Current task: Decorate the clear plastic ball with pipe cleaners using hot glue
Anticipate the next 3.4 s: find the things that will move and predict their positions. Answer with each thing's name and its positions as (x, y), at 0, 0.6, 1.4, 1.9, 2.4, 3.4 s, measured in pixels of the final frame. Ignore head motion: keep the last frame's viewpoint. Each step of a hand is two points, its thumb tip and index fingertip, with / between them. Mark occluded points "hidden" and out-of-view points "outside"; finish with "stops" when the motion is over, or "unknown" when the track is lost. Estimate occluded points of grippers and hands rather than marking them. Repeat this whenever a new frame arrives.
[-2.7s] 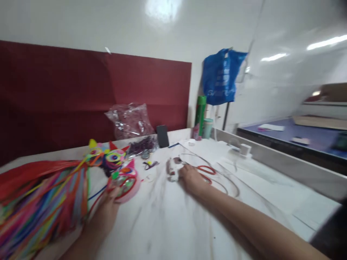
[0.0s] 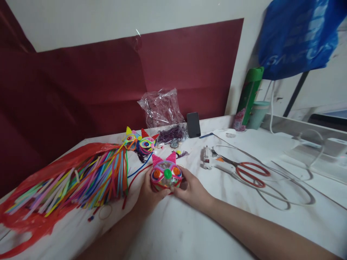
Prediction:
right hand: (171, 188)/(172, 168) (172, 186)/(173, 169) (170, 185)/(172, 171) (173, 180)/(171, 168) (173, 180)/(171, 168) (172, 186)/(171, 169)

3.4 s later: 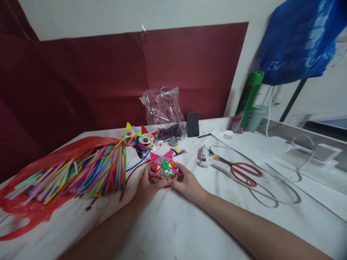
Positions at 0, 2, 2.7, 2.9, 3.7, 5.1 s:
right hand: (169, 180)/(169, 165) (171, 175)/(174, 161) (171, 175)/(173, 162) (171, 176)/(173, 162) (175, 173)/(171, 160) (178, 165)/(175, 162)

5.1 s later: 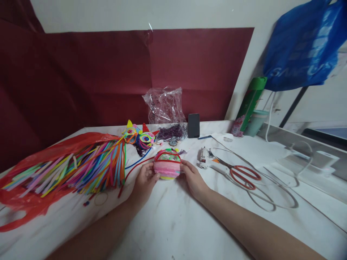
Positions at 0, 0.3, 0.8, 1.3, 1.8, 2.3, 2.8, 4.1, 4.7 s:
left hand: (160, 173)/(155, 165) (156, 169)/(155, 165) (158, 170)/(155, 167) (156, 171)/(156, 163) (155, 170)/(154, 165) (162, 176)/(154, 164) (163, 177)/(156, 162) (128, 160)/(130, 164) (125, 157)/(128, 158)
right hand: (179, 164)/(175, 161) (179, 165)/(175, 161) (178, 164)/(175, 164) (180, 161)/(175, 167) (179, 162)/(174, 170) (175, 170)/(174, 161) (173, 172)/(174, 159) (189, 166)/(188, 166) (187, 162)/(187, 164)

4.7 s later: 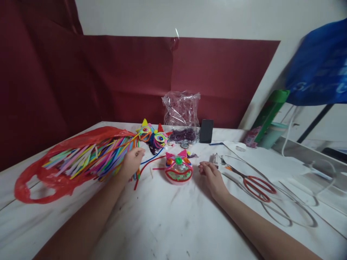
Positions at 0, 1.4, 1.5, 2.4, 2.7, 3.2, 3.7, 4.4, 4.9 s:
clear plastic ball decorated with pink ears and a green nose: (178, 169) (178, 169) (178, 169) (178, 167) (180, 168) (175, 166) (180, 169) (180, 172) (183, 175)
left hand: (143, 152)/(145, 153) (143, 156)/(144, 158) (144, 155)/(144, 159) (174, 177)/(171, 163) (174, 180)/(169, 160) (175, 175)/(169, 158) (172, 171)/(168, 160) (173, 173)/(171, 163) (177, 183)/(173, 162)
right hand: (202, 164)/(201, 166) (197, 165)/(195, 167) (197, 165)/(195, 167) (194, 166)/(187, 165) (194, 164)/(188, 166) (190, 168)/(185, 167) (194, 164)/(186, 165) (193, 167)/(187, 166) (192, 171)/(188, 164)

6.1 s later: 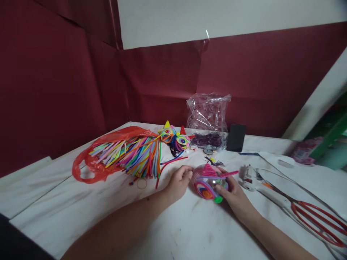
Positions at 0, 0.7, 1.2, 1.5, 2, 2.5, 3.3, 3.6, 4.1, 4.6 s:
left hand: (192, 172)/(193, 173) (193, 174)/(191, 172) (201, 186)/(197, 170) (186, 165)/(185, 162) (155, 156)/(153, 162) (143, 168)/(141, 174) (122, 164)/(123, 169) (127, 166)/(128, 164) (127, 167)/(128, 166) (136, 172)/(133, 177)
right hand: (214, 183)/(214, 167) (216, 181)/(213, 165) (215, 183)/(214, 165) (215, 183)/(214, 165) (214, 181)/(213, 168) (215, 181)/(214, 167) (217, 180)/(215, 171) (217, 181)/(215, 172) (217, 181)/(215, 171) (217, 181)/(214, 174)

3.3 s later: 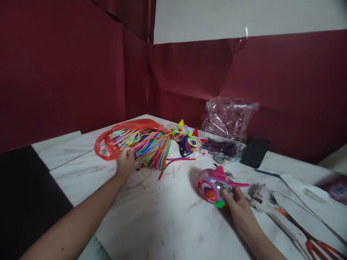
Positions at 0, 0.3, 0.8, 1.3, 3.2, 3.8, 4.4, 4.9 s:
clear plastic ball decorated with pink ears and a green nose: (214, 186) (214, 187) (215, 188) (214, 187) (208, 176) (217, 181) stops
light blue pipe cleaner: hidden hidden hidden hidden (194, 139) (239, 172) (248, 203) (241, 209)
left hand: (133, 149)/(134, 154) (137, 152)/(138, 151) (137, 153)/(138, 153) (144, 160)/(140, 163) (189, 156)/(181, 160) (200, 193)/(196, 197) (194, 177)/(191, 185) (200, 188)/(196, 190)
right hand: (221, 187)/(221, 178) (220, 187)/(220, 179) (221, 188)/(221, 178) (220, 188)/(220, 181) (220, 181)/(224, 174) (223, 204)/(218, 189) (225, 192)/(221, 198) (217, 199)/(211, 200)

